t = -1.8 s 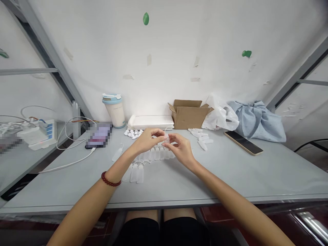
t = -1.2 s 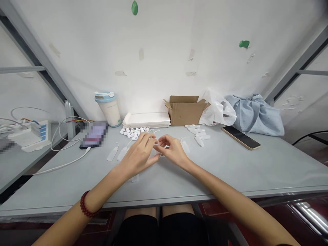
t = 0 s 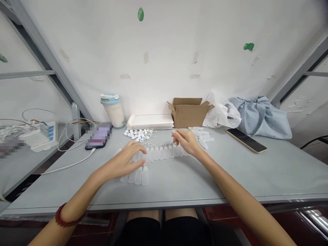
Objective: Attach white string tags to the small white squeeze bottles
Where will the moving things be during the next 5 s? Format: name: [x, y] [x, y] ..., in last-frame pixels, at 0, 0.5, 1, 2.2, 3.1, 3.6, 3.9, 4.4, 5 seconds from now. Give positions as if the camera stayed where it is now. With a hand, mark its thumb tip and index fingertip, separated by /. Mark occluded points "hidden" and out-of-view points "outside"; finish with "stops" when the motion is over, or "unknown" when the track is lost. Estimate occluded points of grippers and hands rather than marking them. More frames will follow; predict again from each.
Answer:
small white squeeze bottle: hidden [194, 130] [194, 130] [163, 142] [162, 139] [161, 144] [160, 156] [149, 178] [151, 176]
white string tag: hidden hidden [146, 131] [158, 137] [161, 132] hidden hidden hidden hidden
left hand: [143, 160]/[146, 155] [147, 143]/[152, 146] [148, 133]/[148, 132] [159, 140]/[162, 140] [160, 142]/[162, 135] [164, 150]/[165, 141] [160, 164]/[162, 151] [150, 186]/[153, 174] [152, 167]/[153, 158]
right hand: [173, 132]/[174, 141] [197, 126]/[195, 127] [196, 134]/[195, 130] [163, 145]/[160, 138] [163, 141]/[162, 137] [162, 142]/[161, 139] [166, 138]/[166, 145] [171, 135]/[172, 142] [178, 132]/[179, 138]

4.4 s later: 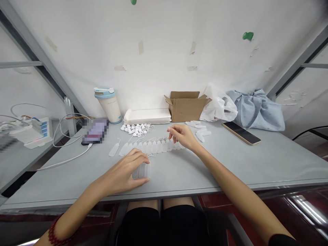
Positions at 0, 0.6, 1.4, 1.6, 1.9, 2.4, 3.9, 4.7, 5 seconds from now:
small white squeeze bottle: hidden hidden hidden hidden [189, 126] [169, 129] [166, 132] [160, 162] [156, 167]
white string tag: hidden hidden hidden [145, 123] [144, 121] [156, 126] [165, 124] hidden hidden
left hand: [148, 177]/[151, 166] [150, 160]/[150, 152] [145, 128]/[146, 132] [145, 124]/[145, 127] [147, 122]/[146, 123] [156, 125]/[155, 128] [166, 140]/[165, 126] [160, 170]/[158, 156] [155, 176]/[152, 163]
right hand: [169, 128]/[169, 135] [175, 125]/[176, 131] [191, 126]/[188, 121] [191, 127]/[187, 124] [189, 128]/[185, 123] [168, 132]/[167, 125] [164, 131]/[168, 129] [173, 123]/[174, 132] [173, 123]/[175, 131]

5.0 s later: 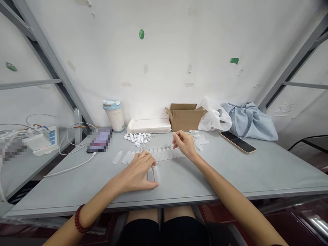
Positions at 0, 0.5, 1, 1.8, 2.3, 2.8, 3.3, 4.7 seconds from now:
small white squeeze bottle: hidden hidden hidden hidden hidden hidden [192, 134] [162, 142]
white string tag: hidden hidden hidden hidden [142, 131] [148, 133] [153, 136] [157, 137]
left hand: [157, 183]/[154, 170] [156, 182]/[154, 170] [154, 183]/[154, 169] [152, 135]/[155, 136] [143, 131]/[141, 130] [149, 134]/[147, 133] [155, 136]/[152, 136] [160, 138]/[159, 139]
right hand: [173, 133]/[175, 140] [175, 132]/[177, 139] [176, 132]/[178, 139] [191, 135]/[188, 129] [193, 136]/[189, 131] [194, 136]/[190, 131] [194, 137]/[190, 131] [164, 145]/[162, 139]

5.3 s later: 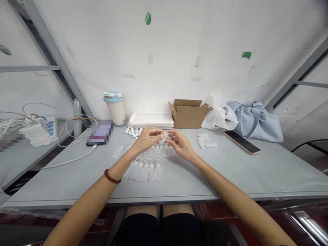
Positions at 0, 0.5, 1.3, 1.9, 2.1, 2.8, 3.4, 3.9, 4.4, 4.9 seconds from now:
small white squeeze bottle: [166, 137] [163, 142] [168, 142] [171, 171] [168, 173] [170, 175] [164, 171] stops
left hand: [165, 135]/[167, 136] [166, 138]/[161, 143] [169, 148]/[172, 137] [174, 184]/[173, 168] [170, 186]/[168, 171] [163, 158]/[162, 161] [158, 154]/[159, 159] [146, 137]/[150, 137] [142, 139]/[154, 137] [143, 139]/[154, 137]
right hand: [167, 141]/[167, 134] [165, 144]/[163, 139] [167, 137]/[166, 138] [176, 168]/[176, 169] [174, 168]/[171, 170] [182, 184]/[182, 184] [180, 186]/[168, 185] [183, 144]/[181, 146] [200, 135]/[195, 129] [196, 135]/[192, 132]

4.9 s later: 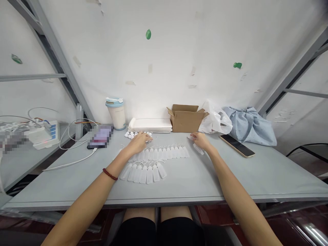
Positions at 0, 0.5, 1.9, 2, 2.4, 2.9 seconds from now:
small white squeeze bottle: [191, 139] [188, 137] [167, 138] stops
white string tag: hidden [149, 134] [161, 135] stops
left hand: [142, 143]/[153, 141] [142, 138]/[151, 135] [156, 140]/[163, 136] [157, 140]/[163, 137] stops
right hand: [194, 139]/[190, 136] [190, 137]/[186, 133] [170, 142]/[168, 135] stops

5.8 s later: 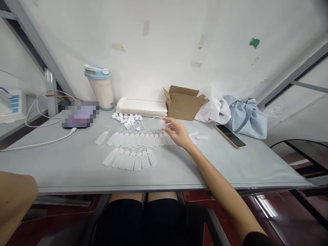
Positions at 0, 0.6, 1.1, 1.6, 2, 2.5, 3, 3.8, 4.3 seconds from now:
small white squeeze bottle: [163, 124] [164, 125] [162, 125] [159, 128] [160, 130] [161, 134] [161, 161] [158, 160] [155, 158]
right hand: [164, 128]/[161, 120] [164, 128]/[161, 120] [163, 126]/[161, 120] [160, 130]/[156, 124] [162, 127]/[159, 122] [165, 131]/[158, 132] [166, 157]/[168, 164] [165, 163]/[169, 164] [169, 154]/[172, 158]

